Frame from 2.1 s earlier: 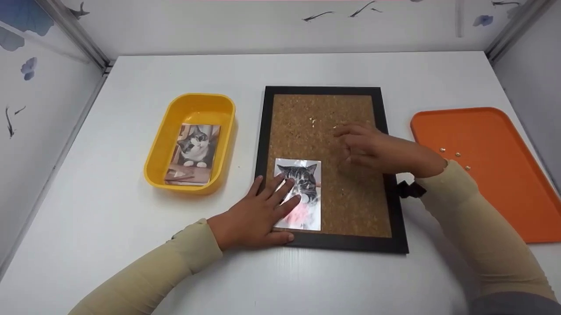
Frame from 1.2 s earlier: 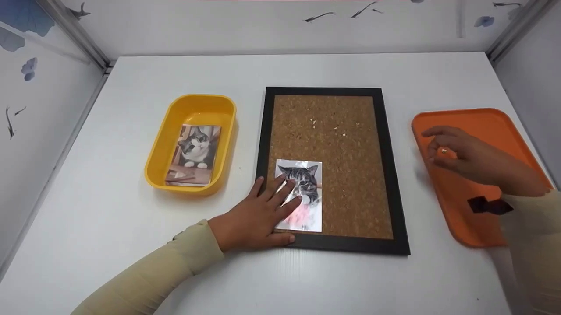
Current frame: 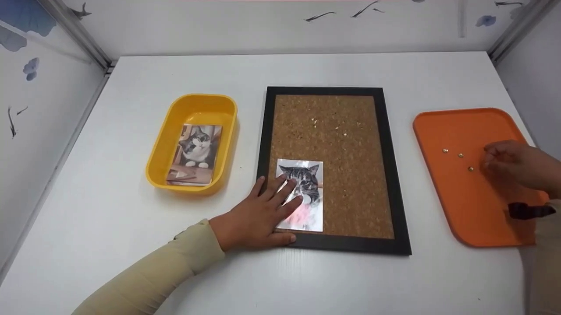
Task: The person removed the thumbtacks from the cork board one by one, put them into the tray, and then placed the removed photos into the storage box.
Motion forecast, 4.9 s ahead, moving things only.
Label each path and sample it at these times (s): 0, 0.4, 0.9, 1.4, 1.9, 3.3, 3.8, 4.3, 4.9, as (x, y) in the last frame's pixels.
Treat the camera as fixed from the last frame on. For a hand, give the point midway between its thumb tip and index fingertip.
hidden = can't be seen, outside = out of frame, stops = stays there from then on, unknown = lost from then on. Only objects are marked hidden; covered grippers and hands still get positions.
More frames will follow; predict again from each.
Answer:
right hand: (487, 165) (484, 166) (481, 167) (478, 158) (447, 152) (337, 162) (319, 167) stops

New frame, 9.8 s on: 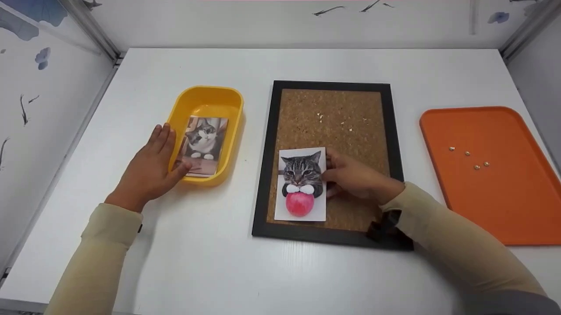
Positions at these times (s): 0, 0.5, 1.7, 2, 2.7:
photo of tabby cat with pink ball: (302, 184) (302, 184) (284, 165) (281, 158) (256, 148)
right hand: (318, 168) (318, 167) (302, 147) (298, 139) (272, 129)

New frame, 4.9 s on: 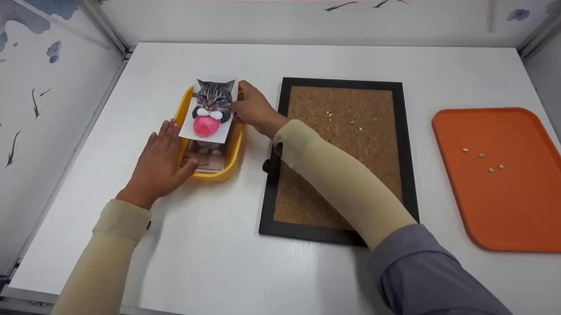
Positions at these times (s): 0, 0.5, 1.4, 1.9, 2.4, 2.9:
photo of tabby cat with pink ball: (209, 110) (213, 105) (204, 117) (198, 126) (199, 135) (201, 135)
right hand: (233, 101) (236, 95) (221, 106) (217, 118) (210, 126) (211, 131)

